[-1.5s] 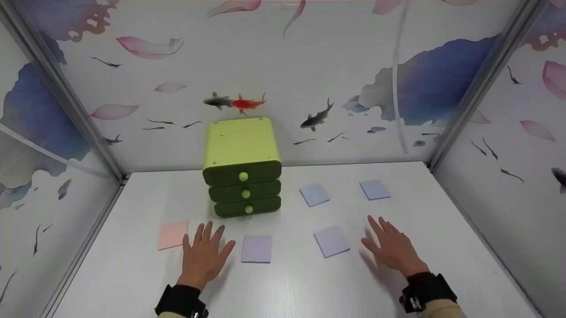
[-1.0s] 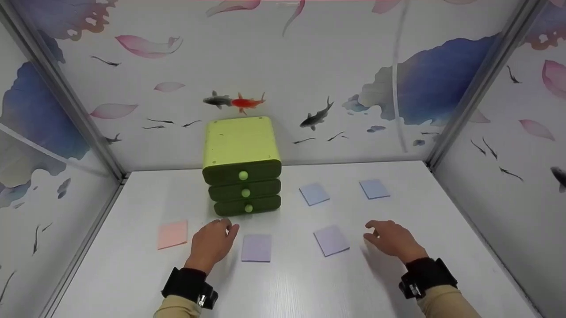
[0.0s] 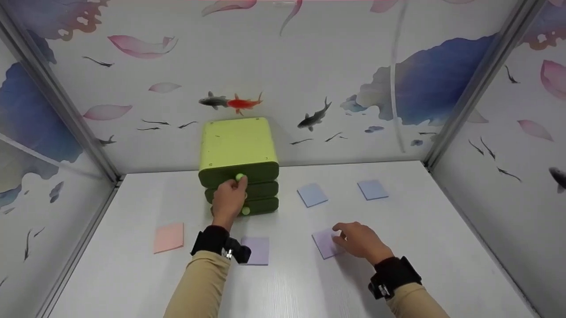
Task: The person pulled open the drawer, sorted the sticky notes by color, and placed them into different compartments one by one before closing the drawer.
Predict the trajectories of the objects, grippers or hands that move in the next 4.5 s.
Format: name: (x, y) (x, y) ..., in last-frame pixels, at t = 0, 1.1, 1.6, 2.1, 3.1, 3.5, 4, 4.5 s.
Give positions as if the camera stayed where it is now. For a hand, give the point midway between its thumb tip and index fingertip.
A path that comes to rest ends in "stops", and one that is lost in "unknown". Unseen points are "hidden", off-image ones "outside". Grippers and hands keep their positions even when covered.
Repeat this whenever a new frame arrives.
dark green drawer: (240, 175) (241, 189) (242, 196) stops
left hand: (250, 184) (253, 205) (253, 220) (238, 226) (199, 167) (207, 168) stops
right hand: (336, 236) (332, 239) (331, 239) (329, 239) (288, 243) (272, 244) (264, 247) (272, 247)

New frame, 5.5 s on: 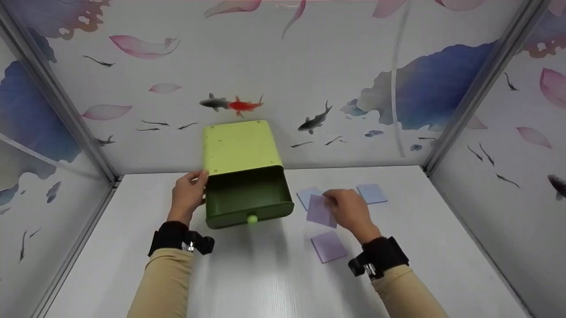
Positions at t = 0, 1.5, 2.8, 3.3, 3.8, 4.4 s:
purple sticky note pad: (323, 211) (265, 196) stops
right hand: (328, 200) (269, 188) (276, 186) (298, 170) (325, 213) (330, 243)

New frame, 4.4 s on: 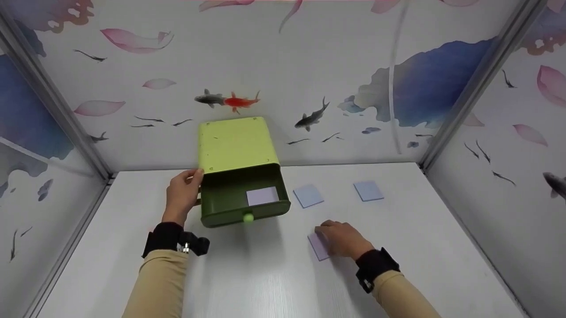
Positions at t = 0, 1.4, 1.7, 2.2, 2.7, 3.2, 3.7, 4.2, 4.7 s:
purple sticky note pad: (325, 245) (329, 246) (330, 246) (330, 237) (326, 217) (315, 196) (294, 171) (258, 184) (254, 193)
right hand: (327, 241) (331, 239) (331, 235) (332, 224) (328, 203) (319, 184) (303, 163) (265, 177) (260, 188)

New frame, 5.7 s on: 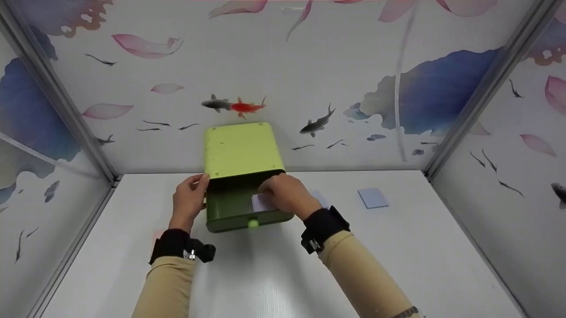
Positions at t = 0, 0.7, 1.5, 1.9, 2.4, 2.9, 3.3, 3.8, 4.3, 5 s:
dark green drawer: (249, 204) (249, 204) (249, 204) (254, 205) (256, 203) (253, 193) (252, 186) stops
right hand: (267, 194) (296, 181) (274, 248) (259, 239) (263, 224) (258, 206) (256, 195) (256, 193) (264, 204) (257, 208)

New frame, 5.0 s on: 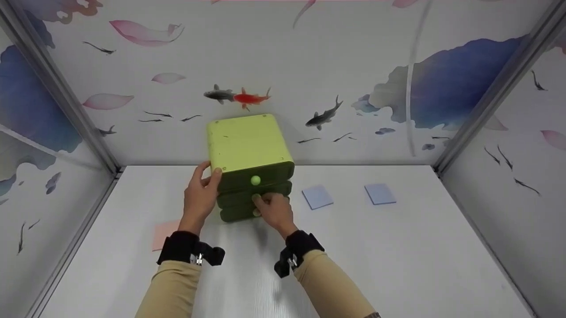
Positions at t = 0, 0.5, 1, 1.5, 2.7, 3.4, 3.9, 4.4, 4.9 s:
dark green drawer: (255, 195) (255, 201) (257, 208) (260, 216) stops
blue sticky note pad: (317, 197) (317, 197) (317, 197) (317, 197) (317, 197) (317, 197) (317, 197) (319, 199) (324, 209)
right hand: (260, 204) (261, 210) (264, 224) (268, 239) (272, 249) (322, 228) (321, 213) (320, 215) (322, 221)

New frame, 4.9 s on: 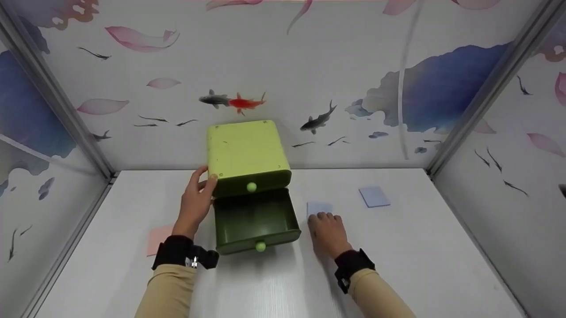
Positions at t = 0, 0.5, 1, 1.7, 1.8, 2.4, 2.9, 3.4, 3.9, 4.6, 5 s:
blue sticky note pad: (319, 212) (320, 217) (322, 223) (323, 228) (324, 228) (323, 221) (319, 203) (303, 198) (279, 212) (272, 226) (272, 225)
left hand: (217, 170) (218, 170) (217, 170) (217, 171) (217, 171) (217, 171) (217, 170) (217, 173) (221, 184) (221, 188) (219, 189)
right hand: (317, 224) (320, 214) (323, 223) (327, 222) (328, 221) (329, 208) (325, 189) (309, 185) (279, 198) (274, 217) (275, 218)

